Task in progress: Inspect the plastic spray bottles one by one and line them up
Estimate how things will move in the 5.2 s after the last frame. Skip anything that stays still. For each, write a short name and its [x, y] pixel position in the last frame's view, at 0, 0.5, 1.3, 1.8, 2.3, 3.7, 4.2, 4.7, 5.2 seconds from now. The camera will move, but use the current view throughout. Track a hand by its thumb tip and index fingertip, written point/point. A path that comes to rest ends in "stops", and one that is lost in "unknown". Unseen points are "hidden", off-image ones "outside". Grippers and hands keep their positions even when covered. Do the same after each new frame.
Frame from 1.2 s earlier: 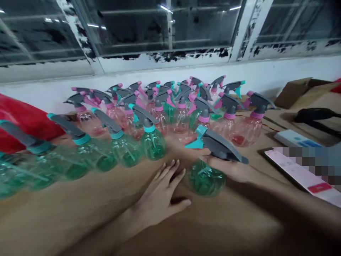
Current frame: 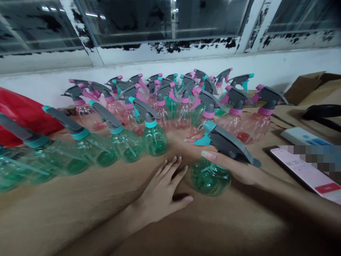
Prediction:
right hand: [202, 156]/[187, 147] [204, 148]/[209, 161] [204, 153]/[192, 143] [203, 152]/[193, 149] [203, 152]/[193, 149] [207, 152]/[196, 149] stops

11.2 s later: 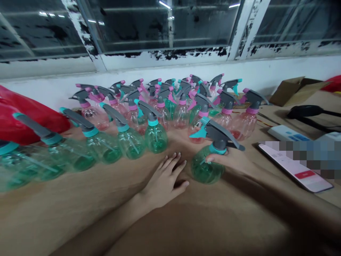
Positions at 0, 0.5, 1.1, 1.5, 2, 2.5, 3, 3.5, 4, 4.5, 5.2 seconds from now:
green spray bottle with teal trigger: [212, 154] [209, 151] [180, 129] [179, 125] stops
pink spray bottle with gray head: [201, 119] [201, 119] [201, 119] [201, 119] [201, 120] [206, 127] [225, 145] [222, 146] [216, 143] stops
right hand: [202, 155]/[205, 153] [205, 166]/[214, 148] [175, 135]/[186, 123] [179, 134]/[187, 117] [202, 120]/[206, 114] [200, 129]/[209, 121] [217, 146]/[215, 118] [208, 134]/[203, 129] [205, 135]/[199, 131] [205, 135]/[197, 128] [205, 137]/[202, 133]

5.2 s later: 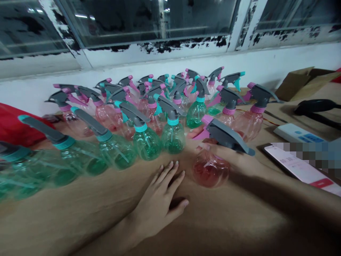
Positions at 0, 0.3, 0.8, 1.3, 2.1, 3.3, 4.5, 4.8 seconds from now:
right hand: [203, 146]/[199, 141] [206, 145]/[204, 149] [204, 149]/[197, 144] [206, 150]/[200, 145] [206, 149]/[201, 148] [205, 147]/[198, 146] [205, 148]/[199, 147] [208, 146]/[203, 148]

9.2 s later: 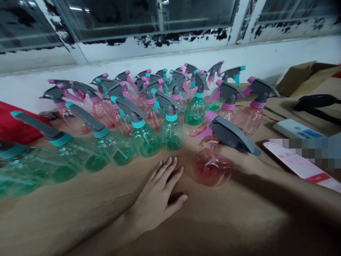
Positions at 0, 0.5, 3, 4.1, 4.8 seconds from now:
pink spray bottle with gray head: [216, 153] [217, 154] hidden [197, 120] [198, 118]
left hand: [185, 196]/[184, 170] [185, 196]/[184, 170] [185, 196]/[183, 170] [182, 194]/[183, 169] [186, 189]/[191, 168]
right hand: [206, 145]/[203, 142] [200, 152]/[195, 139] unknown

